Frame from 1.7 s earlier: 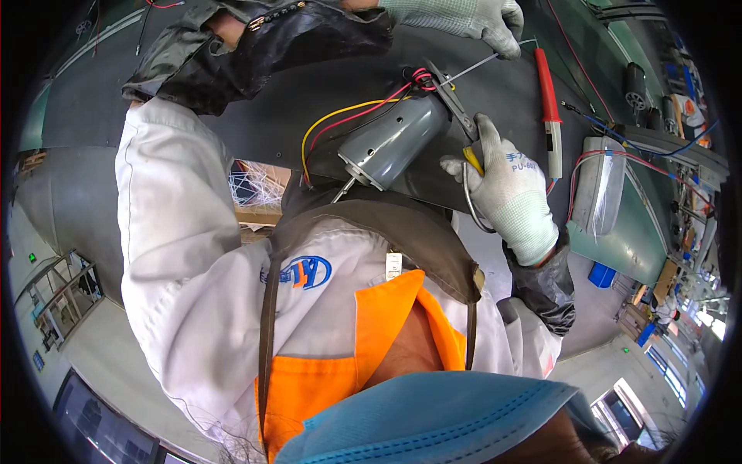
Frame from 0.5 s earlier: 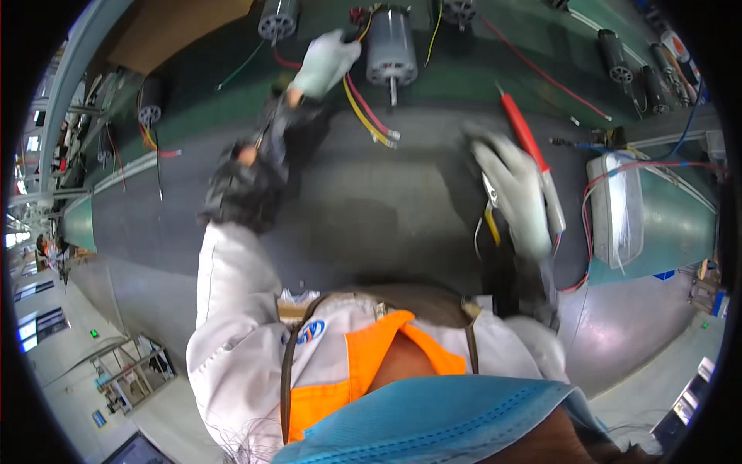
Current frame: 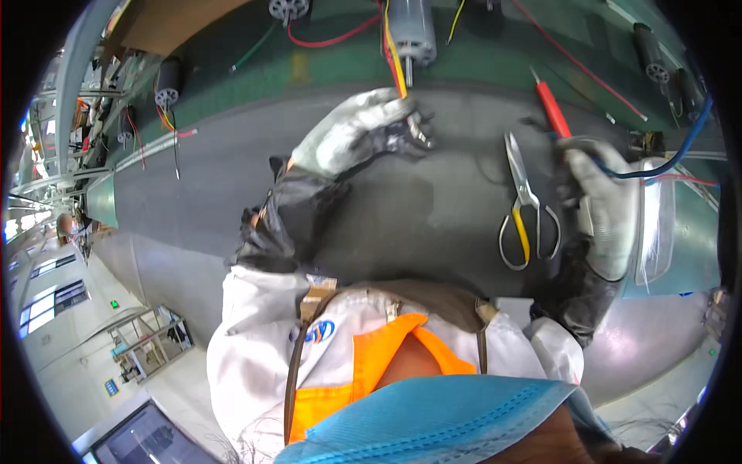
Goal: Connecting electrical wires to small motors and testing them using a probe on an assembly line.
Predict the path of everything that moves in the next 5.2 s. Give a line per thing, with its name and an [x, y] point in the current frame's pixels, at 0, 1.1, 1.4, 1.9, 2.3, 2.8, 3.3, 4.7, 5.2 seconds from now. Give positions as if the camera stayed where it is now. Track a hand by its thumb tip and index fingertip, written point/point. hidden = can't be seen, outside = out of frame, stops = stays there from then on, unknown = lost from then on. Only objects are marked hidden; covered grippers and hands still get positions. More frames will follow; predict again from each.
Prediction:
gray motor with wires: [289, 7] [289, 7] [289, 7] [289, 7] [289, 7] [289, 7] [289, 7] [282, 66] [351, 163]
red and white test probe: [556, 122] [556, 122] [556, 122] [576, 161] [512, 133] [527, 143] [571, 162] stops
blue test lead with clip: [626, 175] [533, 218] [523, 223] [525, 206] [468, 191] [496, 199] [460, 252] [637, 149] [637, 149]
left hand: [404, 94]/[424, 107] [446, 94]/[466, 106] [452, 102]/[465, 114] [424, 71]/[451, 83] [374, 57]/[399, 63] [389, 69]/[412, 77] [423, 77]/[434, 93] [308, 57]/[281, 26] [353, 195]/[331, 127]
right hand: [573, 156]/[563, 151] [489, 144]/[494, 103] [482, 134]/[496, 90] [578, 204]/[598, 173] [547, 178]/[546, 143] [558, 188]/[562, 157] [437, 232]/[432, 196] [400, 60]/[396, 7] [455, 190]/[453, 160]

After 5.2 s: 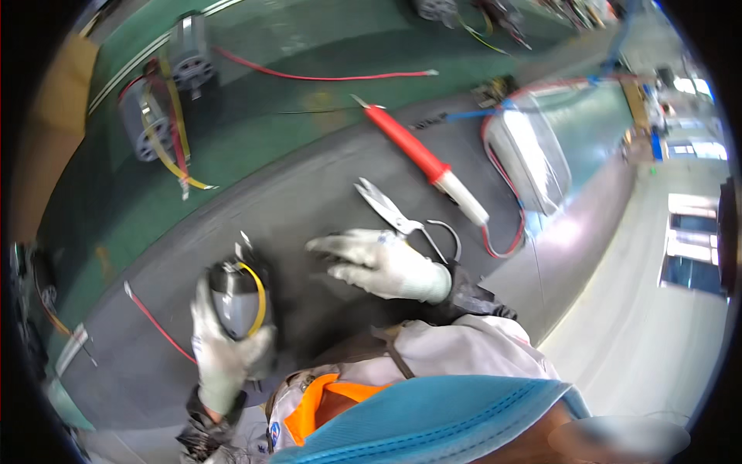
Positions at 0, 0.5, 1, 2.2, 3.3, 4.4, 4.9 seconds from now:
gray motor with wires: [236, 304] [303, 329] [303, 329] [303, 329] [299, 356] [313, 338] [310, 341]
white zip tie: hidden hidden hidden [507, 204] hidden [270, 275] [272, 279]
left hand: [257, 324]/[198, 275] [273, 325]/[263, 310] [211, 350]/[216, 334] [250, 319]/[243, 315] [244, 334]/[260, 355] [270, 285]/[261, 271] [273, 285]/[265, 273]
right hand: [341, 269]/[322, 241] [537, 149]/[539, 137] [523, 137]/[522, 136] [508, 193]/[501, 176] [298, 334]/[269, 349] [275, 286]/[249, 258] [273, 289]/[248, 244]

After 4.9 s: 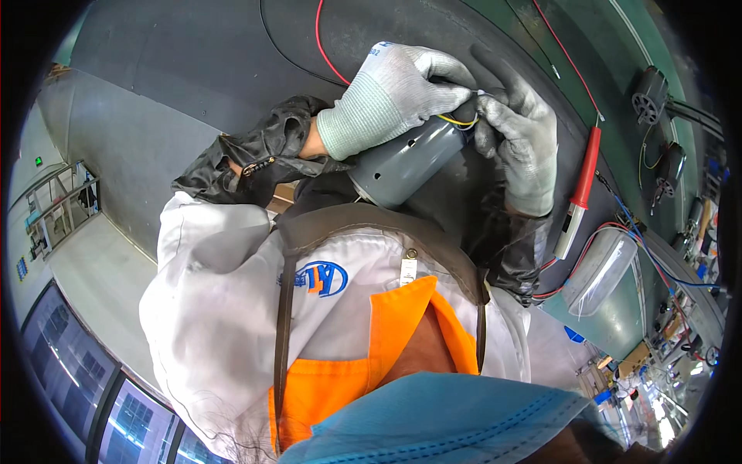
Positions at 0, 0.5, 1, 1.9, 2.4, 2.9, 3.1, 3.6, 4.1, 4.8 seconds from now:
gray motor with wires: [410, 158] [417, 162] [431, 162] [423, 178] [423, 171] [399, 179] [413, 178] [407, 170] [407, 170] [454, 133]
yellow-handled scissors: [539, 202] [539, 202] [539, 202] [539, 202] [539, 202] [539, 202] [527, 215] [500, 243] [491, 186] [556, 201]
white zip tie: [480, 93] [479, 101] [498, 85] [525, 121] [523, 100] [448, 30] [510, 101] [501, 97] [502, 108] hidden
left hand: [461, 95]/[457, 84] [452, 99]/[468, 72] [448, 116]/[459, 105] [467, 135]/[464, 121] [470, 139]/[464, 126] [424, 156]/[450, 137] [433, 144]/[452, 117] [525, 98]/[512, 112] [524, 78]/[517, 106] [448, 152]/[479, 106]
right hand: [484, 97]/[482, 59] [502, 111]/[501, 99] [524, 71]/[522, 78] [489, 154]/[498, 114] [541, 99]/[516, 73] [464, 54]/[448, 41] [536, 138]/[554, 116] [484, 277]/[516, 252] [467, 221]/[504, 173] [474, 142]/[464, 143]

